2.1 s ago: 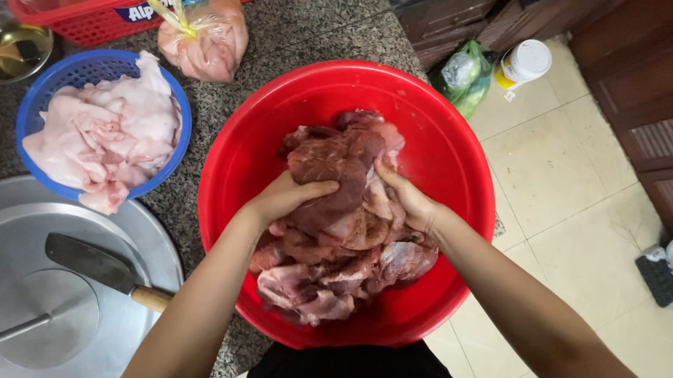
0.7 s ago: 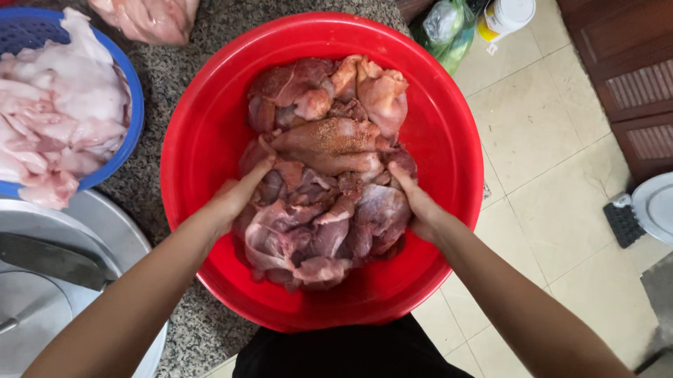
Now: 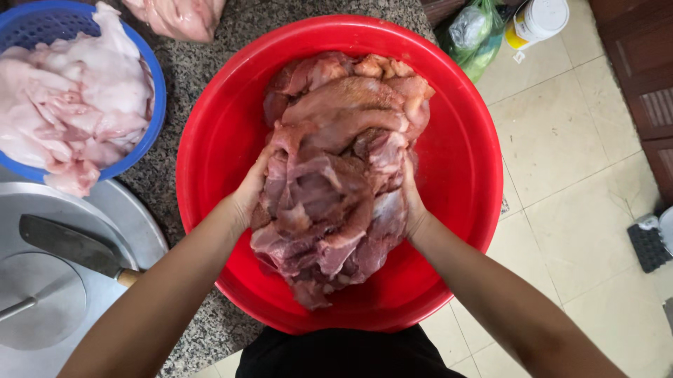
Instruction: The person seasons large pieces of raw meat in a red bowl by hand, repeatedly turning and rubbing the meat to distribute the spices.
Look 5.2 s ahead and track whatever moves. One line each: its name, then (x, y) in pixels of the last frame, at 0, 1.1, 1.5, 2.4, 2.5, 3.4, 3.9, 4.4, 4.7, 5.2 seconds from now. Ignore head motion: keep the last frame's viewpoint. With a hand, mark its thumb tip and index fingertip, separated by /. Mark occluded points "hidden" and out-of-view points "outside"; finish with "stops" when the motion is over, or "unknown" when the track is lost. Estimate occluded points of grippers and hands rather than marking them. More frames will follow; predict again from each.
pile of raw meat pieces: (339, 173) (337, 180) (339, 169) (336, 147) (336, 148) (326, 141) (319, 140) (318, 157) (315, 167) (317, 172)
left hand: (270, 143)/(309, 168) (310, 178)/(309, 168) (271, 165)/(253, 154) (294, 166)/(250, 169) (293, 166)/(252, 168) (242, 158)/(303, 151) (298, 218)/(316, 196) (281, 205)/(304, 188) (260, 203)/(277, 193) (268, 190)/(221, 179)
right hand: (407, 148)/(350, 154) (401, 161)/(391, 154) (440, 130)/(411, 131) (404, 158)/(398, 183) (395, 158)/(383, 184) (365, 132)/(339, 139) (271, 146)/(300, 145) (307, 237)/(288, 194) (349, 261)/(318, 238) (408, 211)/(400, 201)

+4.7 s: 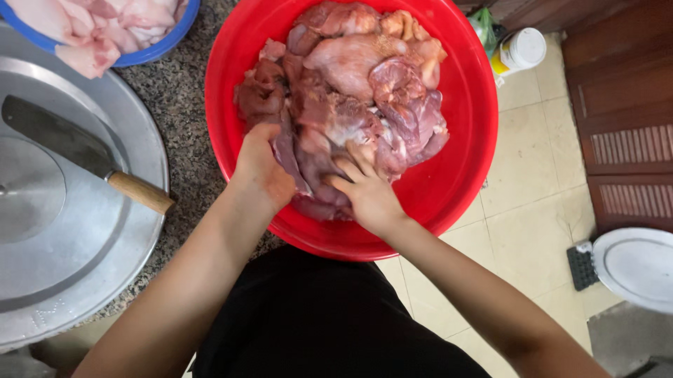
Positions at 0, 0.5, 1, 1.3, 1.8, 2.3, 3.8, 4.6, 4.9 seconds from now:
left hand: (279, 126)/(299, 122) (287, 120)/(240, 96) (296, 105)/(279, 125) (306, 98)/(323, 121) (313, 73)/(340, 98) (321, 71)/(335, 89) (320, 145)/(259, 130) (308, 125)/(294, 148) (312, 129)/(293, 153)
right hand: (345, 212)/(324, 180) (417, 173)/(408, 166) (426, 92)/(402, 115) (393, 107)/(369, 128) (381, 108)/(354, 107) (424, 87)/(406, 71) (406, 159)/(444, 160) (381, 130)/(386, 137) (364, 163)/(366, 174)

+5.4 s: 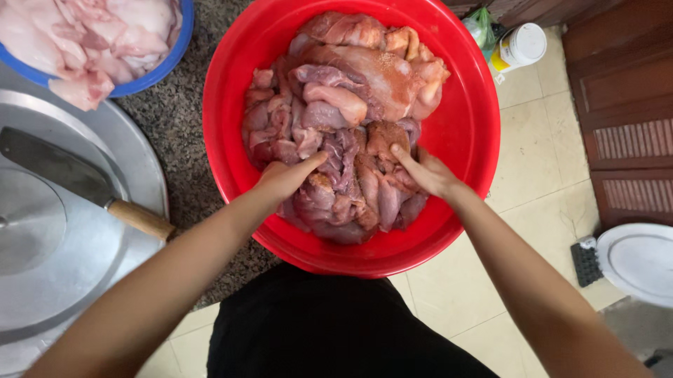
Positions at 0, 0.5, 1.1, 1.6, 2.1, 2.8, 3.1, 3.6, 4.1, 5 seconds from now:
pile of raw meat pieces: (342, 126) (348, 119) (355, 114) (346, 99) (348, 112) (347, 112) (348, 114) (350, 105) (343, 82) (346, 91)
left hand: (326, 153)/(300, 175) (333, 138)/(352, 156) (348, 106)/(373, 125) (346, 113)/(344, 124) (306, 173)/(267, 150) (335, 177)/(304, 172) (345, 165)/(331, 164) (351, 158)/(360, 169) (364, 119)/(359, 140) (351, 41)/(350, 63)
right hand: (398, 145)/(412, 150) (390, 153)/(357, 173) (424, 126)/(384, 124) (434, 115)/(405, 120) (409, 198)/(418, 184) (367, 168)/(371, 172) (380, 154)/(361, 168) (390, 135)/(350, 149) (404, 122)/(378, 133) (387, 24)/(386, 25)

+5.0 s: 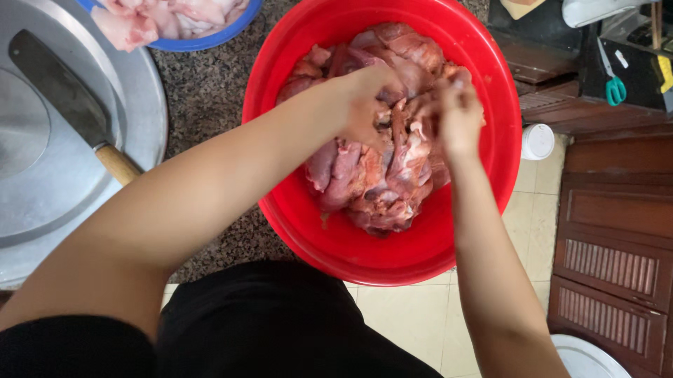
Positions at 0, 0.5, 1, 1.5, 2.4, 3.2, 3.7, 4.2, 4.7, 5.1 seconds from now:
pile of raw meat pieces: (379, 128) (386, 132) (379, 136) (364, 162) (354, 168) (357, 154) (357, 154) (356, 147) (349, 149) (358, 154)
left hand: (401, 87)/(390, 105) (326, 109)/(321, 71) (318, 126)/(309, 87) (309, 166)/(277, 115) (311, 182)/(266, 158) (360, 147)/(347, 156) (376, 94)/(376, 115) (348, 140)/(346, 101) (370, 131)/(380, 90) (350, 83)/(348, 64)
right hand: (438, 84)/(435, 84) (464, 177)/(485, 174) (433, 207)/(454, 195) (420, 226)/(433, 227) (376, 224)/(321, 223) (404, 198)/(350, 183) (441, 178)/(385, 169) (417, 202)/(447, 174) (370, 131)/(412, 102) (439, 140)/(486, 130)

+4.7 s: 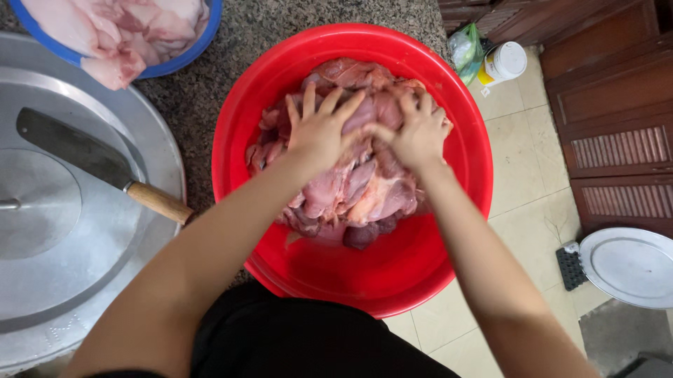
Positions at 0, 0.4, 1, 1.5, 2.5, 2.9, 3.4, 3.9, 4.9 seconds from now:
pile of raw meat pieces: (349, 152) (359, 154) (363, 157) (356, 167) (350, 166) (352, 164) (340, 170) (346, 178) (359, 211)
left hand: (364, 131)/(362, 92) (332, 94)/(324, 75) (382, 50)/(376, 65) (366, 136)/(362, 115) (329, 179)/(351, 132) (316, 185)/(340, 149) (314, 199)/(329, 174) (280, 98)/(273, 116) (344, 220)/(326, 166)
right hand: (364, 130)/(393, 91) (428, 118)/(468, 95) (441, 81)/(412, 95) (388, 150)/(394, 115) (356, 186)/(383, 133) (358, 198)/(371, 162) (361, 231)/(360, 182) (439, 113)/(426, 127) (354, 229)/(341, 159)

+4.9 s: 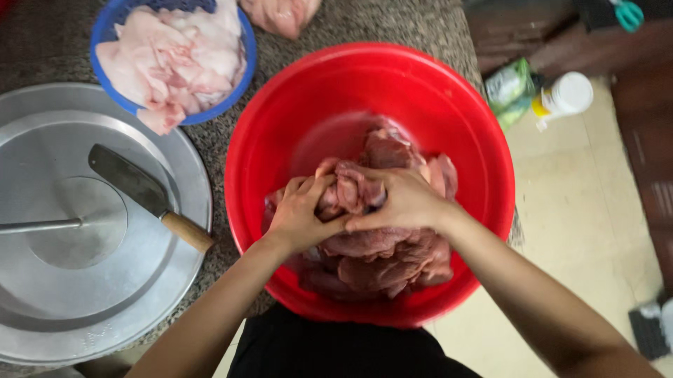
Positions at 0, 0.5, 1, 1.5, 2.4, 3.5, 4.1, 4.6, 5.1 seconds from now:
pile of raw meat pieces: (363, 215) (367, 212) (359, 191) (356, 181) (374, 175) (357, 192) (359, 188) (357, 177) (364, 183)
left hand: (350, 225)/(335, 175) (338, 271)/(339, 210) (333, 211)/(314, 156) (303, 157)/(286, 130) (399, 78)/(384, 94) (333, 283)/(342, 253) (317, 209)/(315, 206) (310, 212)/(316, 205) (327, 222)/(322, 208)
right hand: (353, 229)/(344, 167) (367, 291)/(367, 226) (355, 243)/(349, 175) (359, 215)/(354, 168) (434, 76)/(402, 93) (367, 283)/(366, 245) (376, 238)/(344, 207) (366, 228)/(338, 205) (350, 230)/(345, 200)

